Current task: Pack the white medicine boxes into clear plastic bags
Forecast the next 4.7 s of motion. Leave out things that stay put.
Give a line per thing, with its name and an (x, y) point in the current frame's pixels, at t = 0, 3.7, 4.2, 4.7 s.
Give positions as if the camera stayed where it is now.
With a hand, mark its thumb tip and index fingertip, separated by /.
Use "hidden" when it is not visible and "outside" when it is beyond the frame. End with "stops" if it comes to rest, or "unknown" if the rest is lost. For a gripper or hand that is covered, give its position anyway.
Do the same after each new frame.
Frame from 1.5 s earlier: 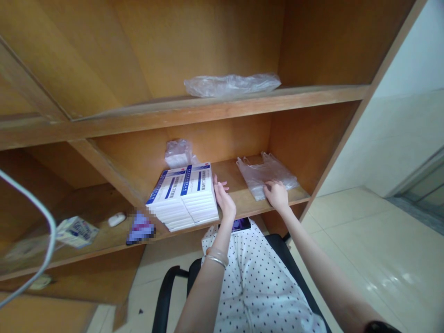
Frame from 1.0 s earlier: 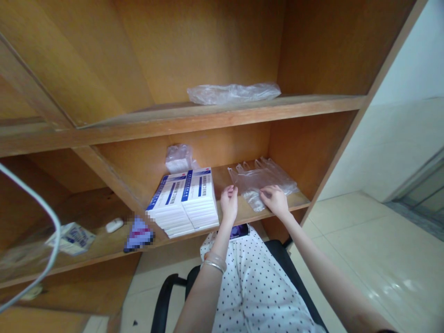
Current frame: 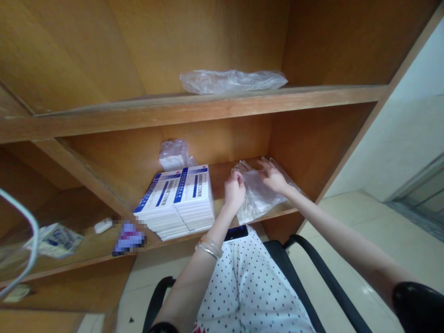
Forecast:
left hand: (239, 180)/(244, 178) (238, 213)/(238, 204) (247, 203)/(245, 201) (237, 193)/(239, 184)

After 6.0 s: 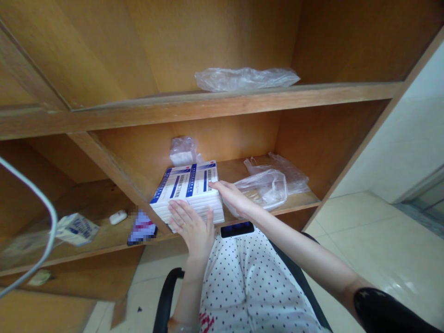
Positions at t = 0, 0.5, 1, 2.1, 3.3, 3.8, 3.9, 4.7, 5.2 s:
clear plastic bag: (262, 191) (262, 191) (262, 191) (261, 202) (258, 196) (254, 194) (252, 192) (252, 187) (254, 187)
stack of white medicine boxes: (203, 184) (203, 183) (216, 175) (248, 185) (248, 191) (254, 189) stops
left hand: (210, 209)/(178, 201) (209, 208)/(178, 200) (196, 213)/(185, 194) (233, 205)/(236, 196) (231, 197)/(232, 191) (224, 180)/(227, 183) (225, 172)/(226, 179) (218, 161)/(217, 161) (220, 159)/(219, 156)

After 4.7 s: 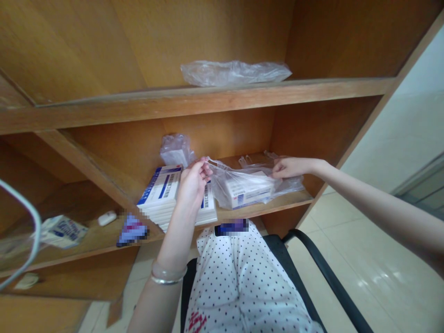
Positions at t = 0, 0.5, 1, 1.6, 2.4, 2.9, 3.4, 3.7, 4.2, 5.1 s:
clear plastic bag: (243, 187) (245, 187) (249, 187) (249, 187) (253, 184) (250, 184) (246, 187) stops
left hand: (208, 160)/(207, 161) (209, 158)/(210, 155) (235, 182)/(234, 175) (237, 168)/(236, 172) (251, 189)/(252, 185) (245, 187)/(246, 187) (218, 195)/(225, 189) (215, 197)/(216, 198) (217, 160)/(214, 167) (217, 167)/(216, 175)
right hand: (271, 178)/(282, 183) (268, 169)/(283, 176) (277, 158)/(291, 161) (262, 155)/(277, 154) (257, 146)/(263, 140) (255, 144)/(257, 137) (262, 156)/(249, 147) (255, 157)/(246, 145) (253, 156)/(249, 144) unknown

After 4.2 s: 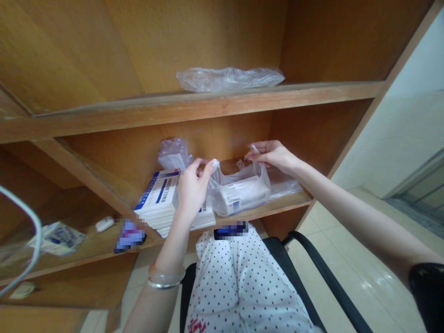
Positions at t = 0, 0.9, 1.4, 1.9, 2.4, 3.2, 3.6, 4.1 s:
left hand: (214, 164)/(212, 171) (214, 171)/(214, 179) (234, 162)/(231, 167) (239, 168)/(233, 164) (231, 169)/(231, 167) unknown

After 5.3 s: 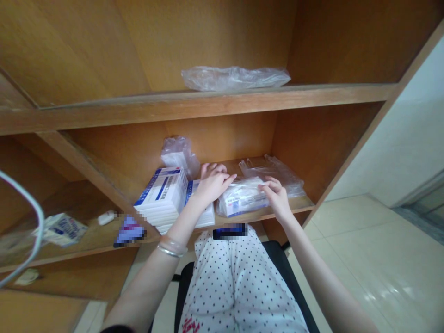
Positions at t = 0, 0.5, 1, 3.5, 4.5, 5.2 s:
clear plastic bag: (242, 196) (244, 196) (242, 197) (193, 166) (197, 165) (197, 165)
stack of white medicine boxes: (242, 197) (244, 197) (243, 197) (192, 171) (195, 170) (195, 170)
clear plastic bag: (276, 174) (276, 174) (276, 174) (276, 174) (248, 179) (217, 198)
left hand: (235, 176)/(233, 182) (234, 180)/(230, 183) (240, 186)/(233, 184) (212, 182)/(211, 181) (219, 173)/(214, 180) (209, 168)/(209, 157)
right hand: (261, 186)/(262, 192) (264, 202)/(260, 206) (255, 200)/(263, 197) unknown

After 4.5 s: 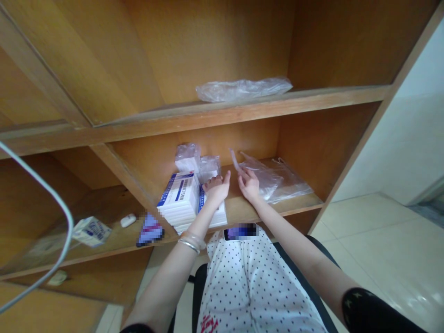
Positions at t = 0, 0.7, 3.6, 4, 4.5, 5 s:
clear plastic bag: (261, 175) (236, 191) (269, 178) (256, 185) (255, 193) (256, 185)
left hand: (229, 174)/(224, 182) (219, 170)/(219, 160) (247, 177)/(229, 202) (237, 197)/(230, 201) (229, 210)/(230, 205) (230, 205)/(224, 191)
right hand: (241, 176)/(238, 169) (241, 178)/(239, 168) (292, 142)/(289, 161) (278, 191)/(277, 189) (276, 204)/(267, 194) (279, 203)/(274, 192)

